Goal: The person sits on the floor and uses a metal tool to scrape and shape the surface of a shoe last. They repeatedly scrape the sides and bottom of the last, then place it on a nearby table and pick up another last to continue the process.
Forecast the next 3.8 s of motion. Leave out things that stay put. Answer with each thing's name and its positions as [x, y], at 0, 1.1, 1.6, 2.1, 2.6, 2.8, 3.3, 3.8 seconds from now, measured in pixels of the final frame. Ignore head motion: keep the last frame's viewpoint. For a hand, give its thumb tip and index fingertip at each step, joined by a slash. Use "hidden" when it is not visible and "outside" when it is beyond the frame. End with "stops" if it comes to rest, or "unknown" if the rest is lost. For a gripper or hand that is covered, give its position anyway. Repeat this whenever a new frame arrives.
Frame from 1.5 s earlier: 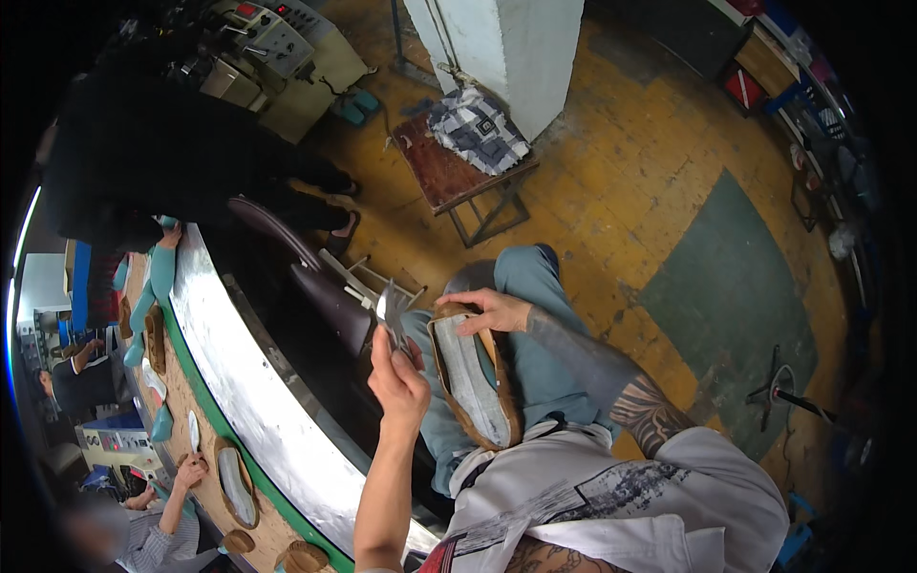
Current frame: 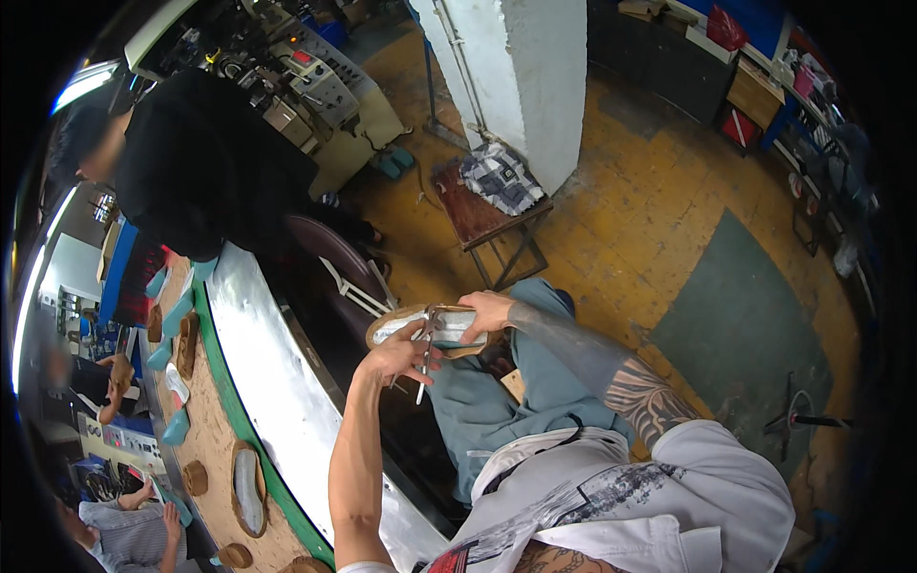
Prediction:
metal lasting pliers: [427, 344] [406, 360] [425, 355] [425, 356] [417, 357] [411, 357] [402, 340] [397, 341]
brown moccasin on last: [426, 331] [425, 348] stops
left hand: [427, 344]/[431, 324] [416, 368]/[419, 357] [429, 357]/[435, 350] [426, 357]/[434, 347] [421, 361]/[429, 354] [418, 364]/[422, 355] [403, 344]/[389, 315] [389, 343]/[370, 308]
right hand: [463, 345]/[462, 311] [460, 351]/[447, 321] [452, 354]/[422, 316] [453, 351]/[422, 317] [451, 357]/[420, 319] [452, 359]/[418, 323] [452, 357]/[422, 329] [450, 359]/[424, 332]

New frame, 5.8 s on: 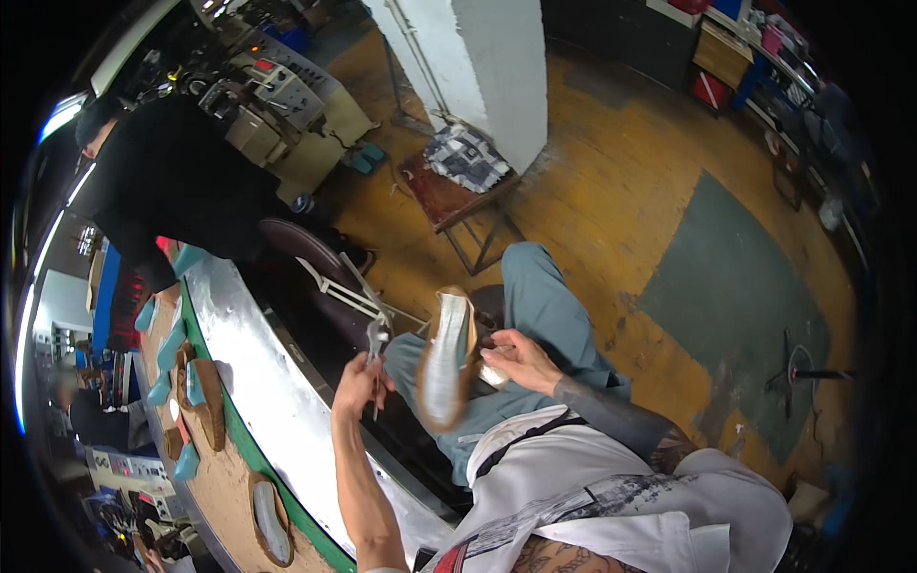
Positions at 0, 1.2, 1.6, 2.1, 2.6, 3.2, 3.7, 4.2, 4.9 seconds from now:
metal lasting pliers: [377, 351] [480, 358] [479, 363] [452, 286] [449, 283] [470, 345] [482, 364] [494, 382] [495, 316]
brown moccasin on last: [446, 360] [489, 359] [489, 369] [490, 366] [487, 360] [485, 352] [487, 350] [486, 355] [475, 358]
left hand: [378, 353]/[379, 358] [481, 375]/[480, 344] [477, 387]/[472, 357] [446, 319]/[448, 277] [452, 322]/[446, 282] [467, 374]/[460, 348] [476, 403]/[491, 360] [487, 400]/[486, 381] [487, 357]/[486, 313]
right hand: [485, 354]/[494, 335] [516, 348]/[516, 337] [481, 344]/[484, 326] [472, 348]/[481, 324] [474, 350]/[489, 329] [518, 337]/[511, 340] [514, 339]/[512, 340] [512, 349]/[512, 355] [502, 375]/[517, 346]

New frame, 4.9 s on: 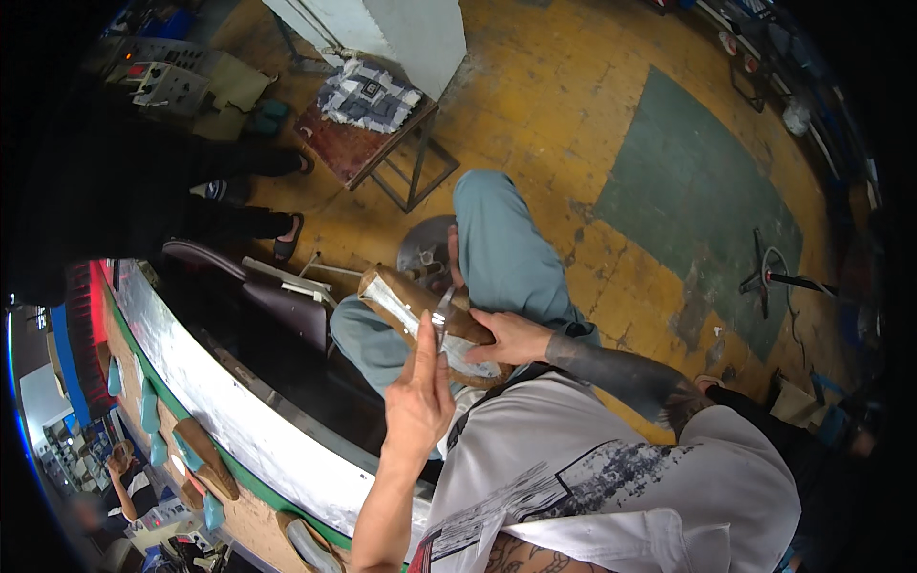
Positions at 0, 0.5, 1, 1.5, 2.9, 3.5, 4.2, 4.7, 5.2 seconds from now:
metal lasting pliers: [438, 321] [452, 343] [475, 351] [390, 314] [331, 482] stops
brown moccasin on last: [431, 328] [430, 327] [426, 326] [430, 325] [356, 416] [268, 534] stops
brown moccasin on last: [311, 546] [311, 546] [311, 546] [311, 546] [311, 546] [311, 546] [306, 500] [408, 364] [436, 402]
left hand: [442, 359]/[428, 312] [453, 374]/[442, 333] [459, 375]/[450, 341] [407, 338]/[395, 313] [413, 449]/[374, 410] [279, 527]/[271, 540] [321, 507]/[324, 508] [435, 393]/[375, 345] [452, 419]/[417, 402]
right hand: [465, 358]/[473, 312] [473, 369]/[470, 312] [472, 371]/[467, 313] [446, 332]/[464, 307] [366, 487]/[282, 416] [416, 307]/[404, 284] [334, 435]/[303, 398] [423, 410]/[371, 326] [465, 431]/[403, 400]

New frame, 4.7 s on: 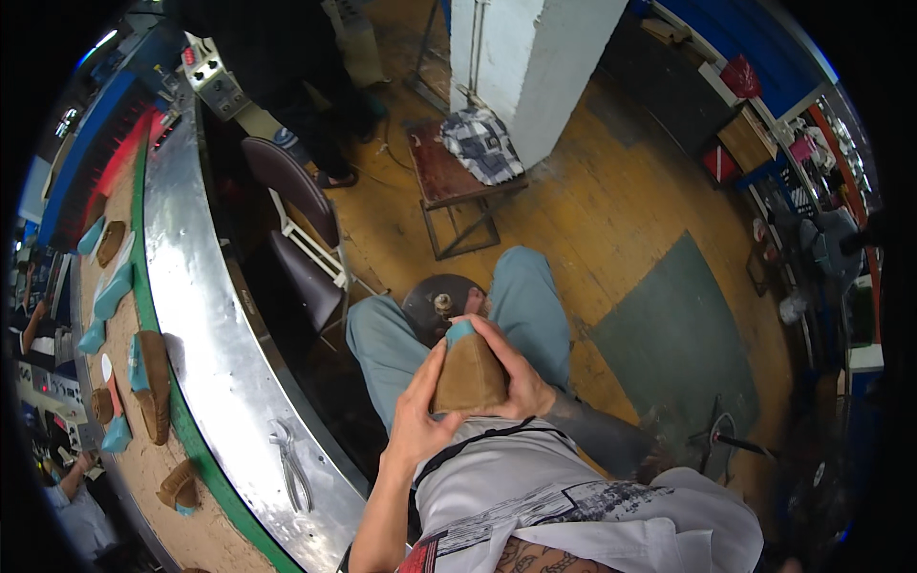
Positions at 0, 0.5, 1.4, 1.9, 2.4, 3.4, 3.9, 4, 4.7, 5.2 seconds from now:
metal lasting pliers: [291, 463] [291, 463] [291, 463] [291, 463] [279, 449] [415, 277] [393, 251] [400, 261] [342, 313] [374, 295]
brown moccasin on last: [468, 370] [476, 415] [470, 405] [447, 352] [443, 353] [440, 354] [441, 352] [441, 353] [399, 336] [381, 292]
left hand: [467, 410]/[441, 343] [468, 441]/[465, 405] [469, 418]/[449, 376] [440, 323]/[434, 323] [289, 449]/[265, 451] [401, 306]/[402, 277] [399, 293]/[399, 255] [401, 294]/[402, 254] [348, 322]/[354, 305] [370, 303]/[381, 288]
right hand: [463, 417]/[469, 319] [481, 453]/[469, 394] [468, 428]/[463, 359] [432, 289]/[437, 278] [431, 295]/[435, 277] [431, 316]/[420, 283] [432, 317]/[420, 283] [431, 317]/[419, 286] [421, 293]/[445, 268] [411, 296]/[426, 270]

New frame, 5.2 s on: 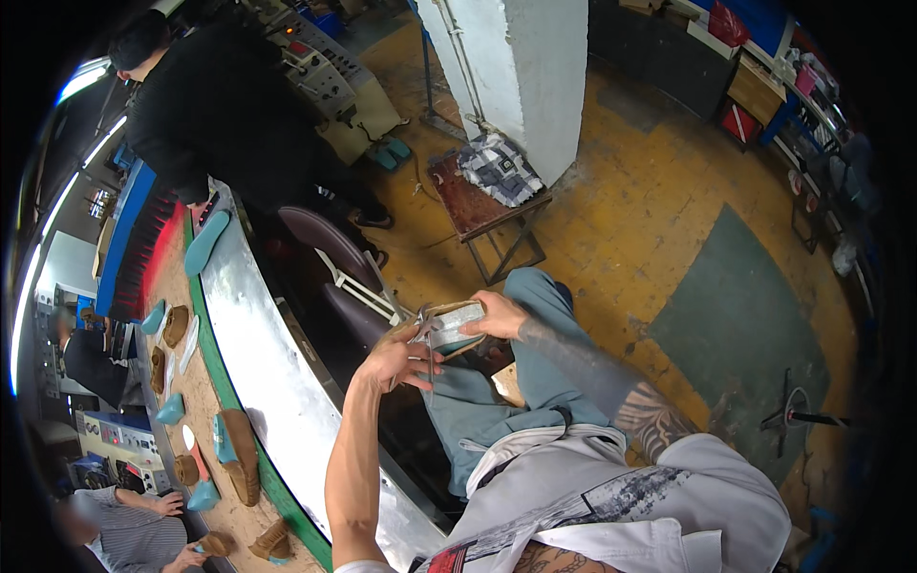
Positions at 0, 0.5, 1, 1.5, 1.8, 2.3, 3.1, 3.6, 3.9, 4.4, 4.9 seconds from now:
metal lasting pliers: [426, 338] [438, 340] [428, 338] [414, 351] [411, 360] [393, 361] [359, 333] [424, 322] [459, 317] [399, 358] [491, 378]
brown moccasin on last: [434, 332] [426, 347] [424, 344] [412, 343] [412, 346] [415, 349] [417, 346] [424, 345] [430, 343] [489, 376] [515, 362]
left hand: [424, 346]/[432, 329] [439, 369]/[430, 345] [431, 348]/[424, 335] [414, 358]/[423, 350] [415, 363]/[415, 360] [400, 375]/[390, 352] [381, 348]/[363, 329] [432, 340]/[413, 319] [461, 329]/[445, 309] [402, 362]/[406, 376] [487, 401]/[486, 373]
right hand: [462, 331]/[473, 303] [463, 349]/[449, 317] [462, 347]/[451, 326] [445, 356]/[413, 314] [443, 360]/[415, 317] [444, 361]/[414, 324] [439, 358]/[424, 325] [466, 340]/[465, 313] [486, 336]/[486, 314] [495, 386]/[509, 356] [533, 356]/[541, 352]

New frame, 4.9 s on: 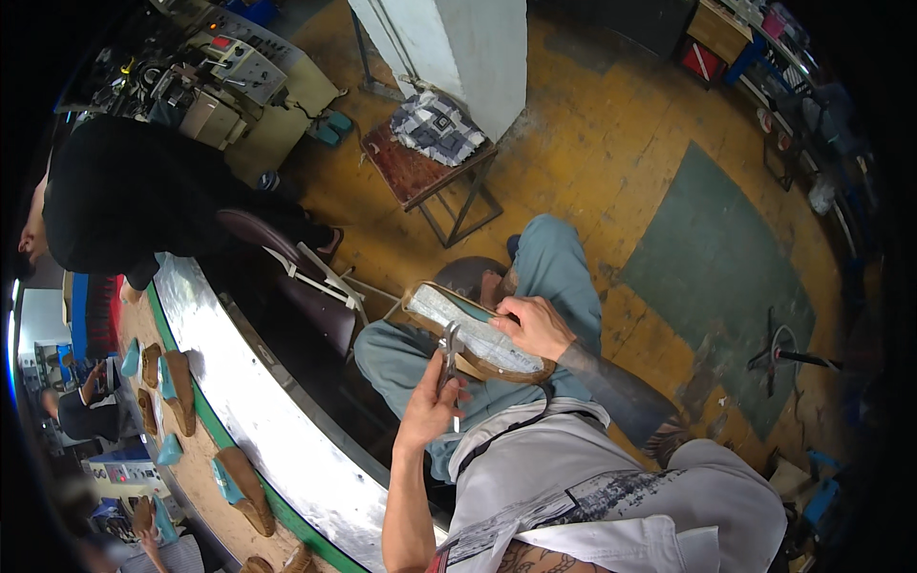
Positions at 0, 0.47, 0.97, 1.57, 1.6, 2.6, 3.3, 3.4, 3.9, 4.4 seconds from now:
metal lasting pliers: [450, 358] [463, 353] [460, 369] [424, 271] [426, 285] [453, 338] [363, 392] [334, 427] [335, 474] [335, 474]
brown moccasin on last: [477, 334] [467, 337] [468, 346] [474, 357] [475, 357] [459, 340] [466, 339] [466, 334] [365, 423] [385, 426]
left hand: [453, 381]/[447, 350] [457, 383]/[454, 344] [455, 392]/[454, 356] [433, 301]/[420, 250] [429, 312]/[418, 266] [454, 364]/[442, 330] [377, 408]/[371, 407] [350, 435]/[340, 437] [386, 431]/[341, 412] [446, 447]/[421, 423]
right hand: [495, 325]/[504, 318] [496, 344]/[498, 339] [466, 333]/[460, 317] [455, 355]/[458, 318] [454, 355]/[459, 318] [486, 357]/[487, 323] [440, 325]/[461, 301] [425, 322]/[442, 301] [401, 449]/[321, 411] [385, 471]/[321, 419]

